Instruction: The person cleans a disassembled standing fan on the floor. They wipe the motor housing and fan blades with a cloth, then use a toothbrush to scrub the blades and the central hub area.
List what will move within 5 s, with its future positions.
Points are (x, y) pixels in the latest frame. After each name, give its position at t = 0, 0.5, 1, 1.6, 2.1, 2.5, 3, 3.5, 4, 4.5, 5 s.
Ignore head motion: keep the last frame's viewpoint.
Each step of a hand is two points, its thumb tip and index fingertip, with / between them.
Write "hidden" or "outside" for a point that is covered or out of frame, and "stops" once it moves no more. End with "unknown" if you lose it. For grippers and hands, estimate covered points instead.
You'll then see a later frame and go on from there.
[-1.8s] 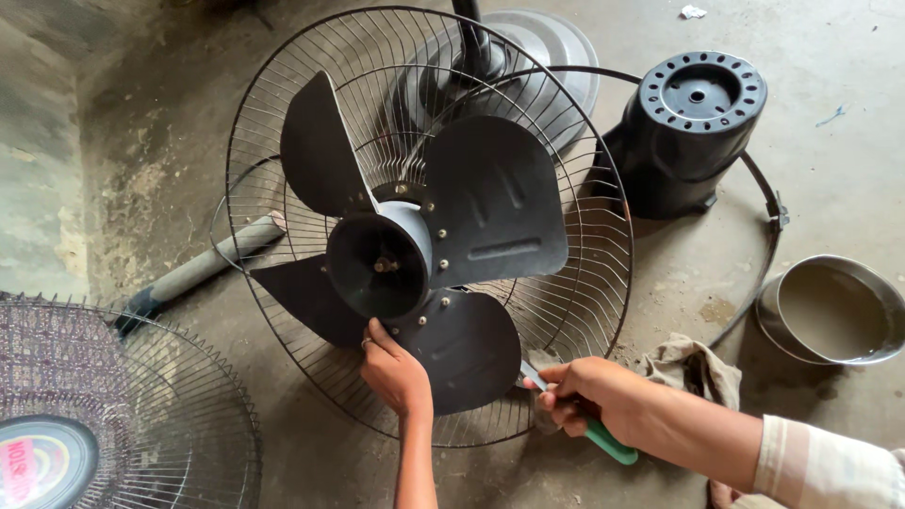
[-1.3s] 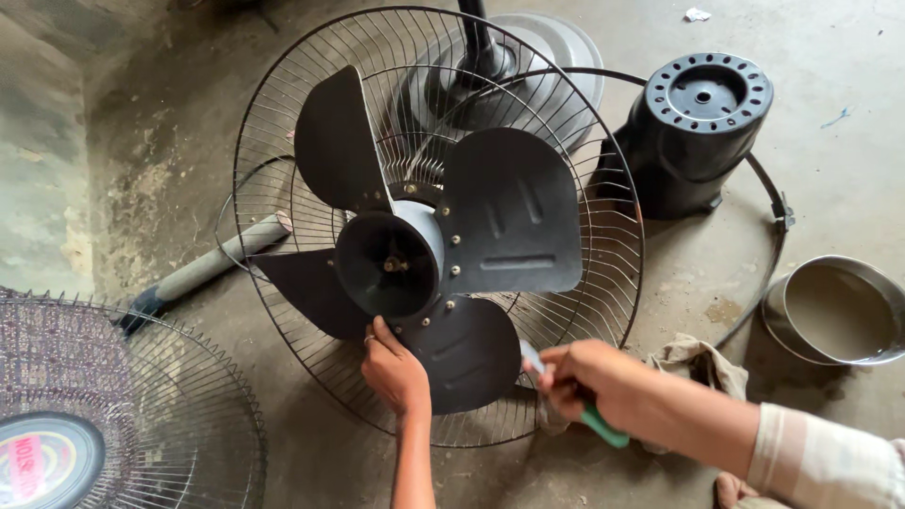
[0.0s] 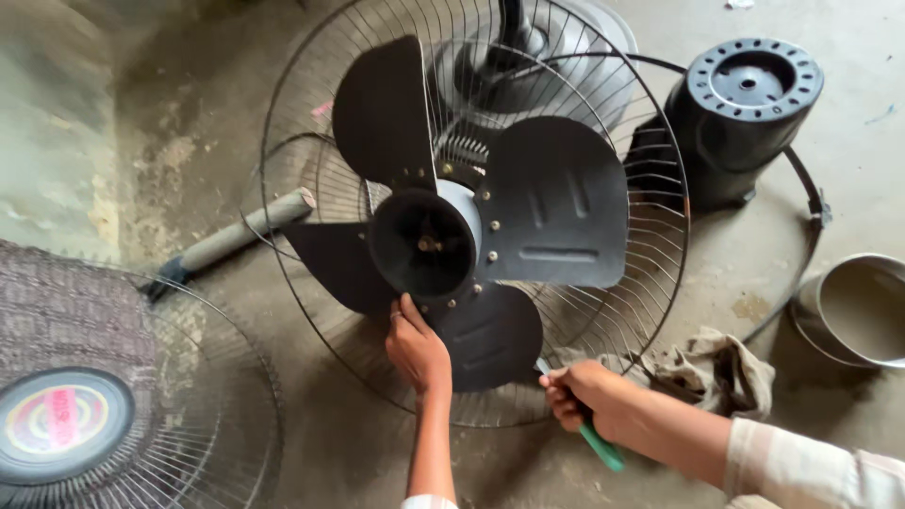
green-handled knife: (581, 421) (572, 425) (582, 421) (603, 391) (601, 384) (591, 400) (599, 389) (588, 360) (583, 362) (583, 407) (583, 407)
right hand: (554, 383)/(553, 392) (553, 385)/(545, 389) (537, 360)/(551, 383) (565, 336)/(568, 343) (561, 350)/(560, 353) (554, 358)/(554, 368) (555, 339)/(553, 351) (544, 319)/(547, 332) (542, 308)/(543, 322) (547, 362)/(546, 369) (553, 360)/(547, 369)

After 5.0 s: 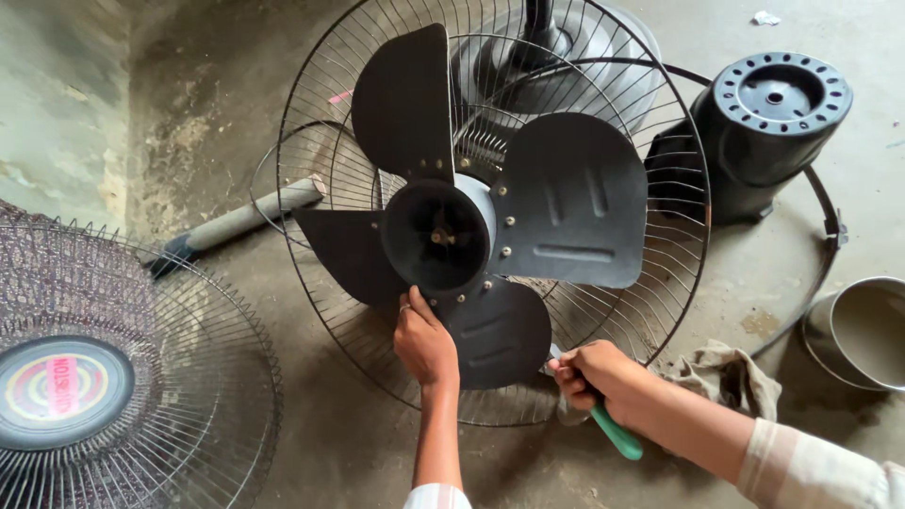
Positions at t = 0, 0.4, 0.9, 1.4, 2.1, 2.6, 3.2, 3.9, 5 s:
green-handled knife: (594, 407) (600, 399) (583, 394) (599, 388) (608, 401) (602, 406) (593, 425) (621, 431) (617, 421)
black four-blade fan propeller: (438, 236) (444, 238) (431, 228) (439, 237) (455, 224) (457, 222) (463, 223) (453, 222) (464, 214)
left hand: (414, 286)/(415, 291) (414, 283)/(413, 289) (410, 282)/(412, 288) (406, 285)/(408, 292) (466, 373)/(487, 360) (503, 369)/(523, 364) (502, 367)/(512, 381) (528, 364)/(541, 378) (519, 359)/(529, 375)
right hand: (565, 358)/(559, 367) (568, 345)/(563, 356) (555, 357)/(551, 366) (572, 334)/(556, 355) (563, 351)/(557, 361) (566, 358)/(569, 379) (576, 387)/(559, 383) (582, 378)/(578, 381) (588, 366)/(582, 368)

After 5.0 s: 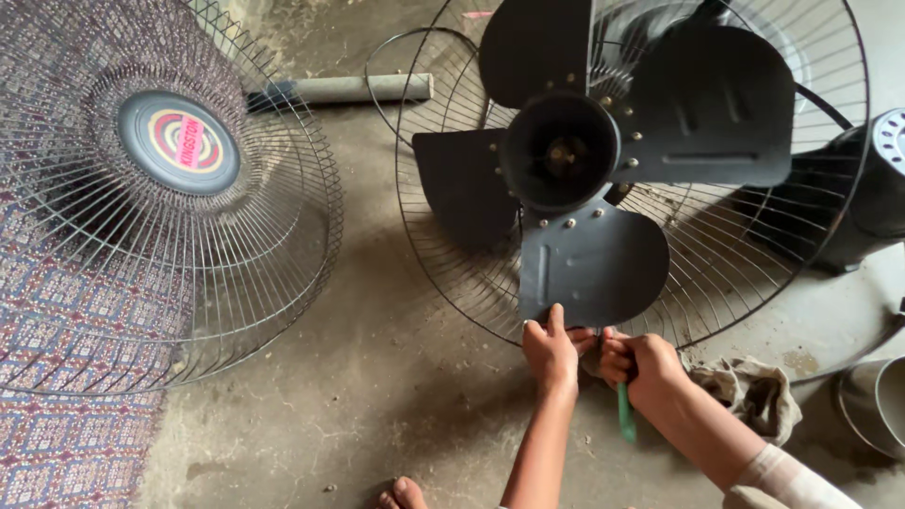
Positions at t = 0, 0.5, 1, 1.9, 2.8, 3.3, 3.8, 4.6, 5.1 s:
green-handled knife: (622, 387) (633, 393) (617, 388) (653, 349) (642, 361) (651, 343) (664, 339) (620, 323) (756, 295)
left hand: (555, 303)/(556, 322) (526, 293)/(527, 304) (504, 282)/(507, 292) (498, 282)/(501, 297) (496, 285)/(500, 298) (494, 284)/(495, 294) (495, 284)/(499, 297) (467, 277)/(462, 283) (581, 274)/(564, 277)
right hand: (614, 334)/(609, 332) (612, 343)/(600, 342) (610, 337)/(601, 325) (614, 306)/(606, 309) (608, 310)/(603, 319) (618, 298)/(614, 300) (629, 290)/(619, 291) (578, 278)/(573, 288) (721, 226)/(708, 233)

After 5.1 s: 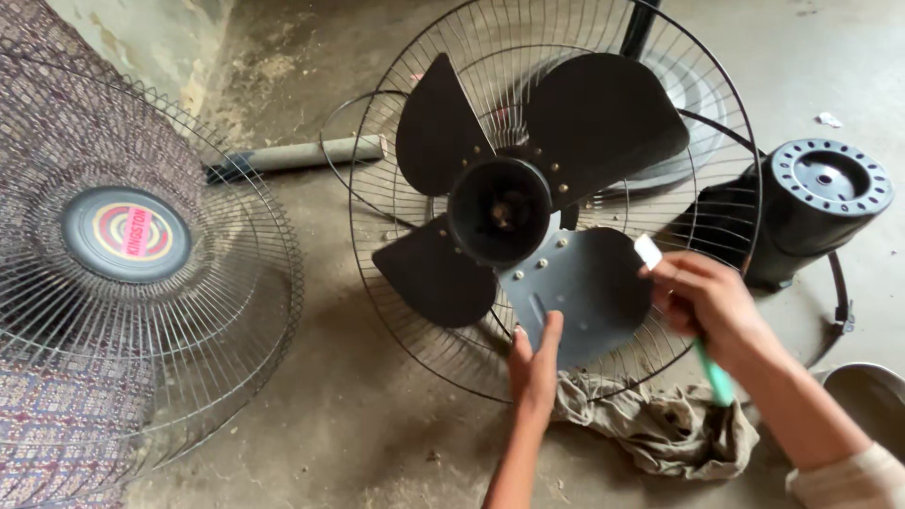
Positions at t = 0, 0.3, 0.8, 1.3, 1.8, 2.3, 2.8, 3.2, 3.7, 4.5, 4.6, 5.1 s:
green-handled knife: (693, 332) (704, 350) (659, 386) (647, 371) (633, 365) (615, 342) (594, 436) (705, 372) (686, 389) (641, 395) (640, 393) (609, 400)
left hand: (539, 317)/(525, 319) (535, 317)/(534, 325) (494, 314)/(492, 321) (480, 312)/(463, 306) (468, 305)/(455, 293) (453, 295)/(443, 284) (525, 307)/(529, 315) (585, 249)/(580, 258) (476, 291)/(477, 297) (474, 286)/(466, 286) (473, 285)/(467, 286) (465, 295)/(464, 298)
right hand: (656, 268)/(645, 275) (687, 303)/(665, 301) (622, 343)/(608, 346) (628, 314)/(613, 324) (596, 318)/(590, 329) (584, 296)/(579, 307) (564, 364)/(555, 371) (660, 314)/(650, 323) (649, 330)/(644, 347) (602, 341)/(600, 350) (603, 336)/(599, 346) (608, 357)/(596, 355)

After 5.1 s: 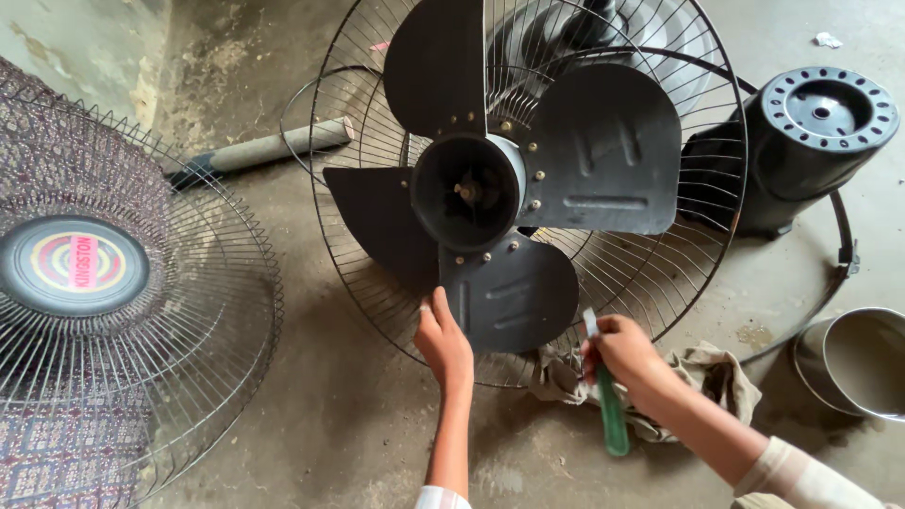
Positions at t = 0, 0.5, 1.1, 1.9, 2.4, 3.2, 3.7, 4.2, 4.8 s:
green-handled knife: (604, 382) (587, 412) (589, 413) (602, 391) (602, 386) (612, 368) (606, 359) (605, 343) (598, 361)
left hand: (439, 291)/(441, 292) (523, 333)/(513, 342) (500, 338)/(487, 336) (493, 336)/(475, 330) (488, 336)/(468, 328) (487, 334)/(472, 325) (481, 334)/(462, 322) (475, 335)/(456, 324) (491, 327)/(455, 321)
right hand: (598, 337)/(586, 335) (561, 359)/(551, 362) (562, 356)/(556, 357) (579, 334)/(569, 330) (572, 331)/(566, 329) (578, 320)/(572, 319) (573, 313)/(564, 311) (573, 287)/(563, 290) (565, 307)/(558, 315)

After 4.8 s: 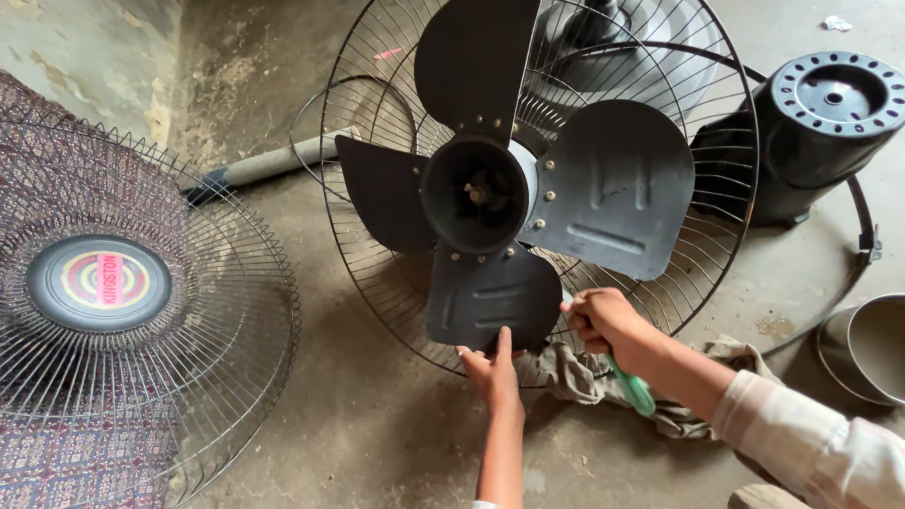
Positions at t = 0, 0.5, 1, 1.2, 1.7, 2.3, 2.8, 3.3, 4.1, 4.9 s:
green-handled knife: (612, 359) (576, 335) (571, 298) (562, 297) (554, 292) (554, 296) (560, 296) (602, 331) (590, 314) (584, 319)
right hand: (577, 306)/(570, 315) (546, 275)/(545, 277) (560, 271)/(557, 263) (555, 269)/(558, 260) (538, 256)/(529, 248) (544, 262)/(541, 254) (536, 261)/(525, 253) (580, 295)/(571, 295) (565, 276)/(551, 272) (576, 284)/(564, 283)

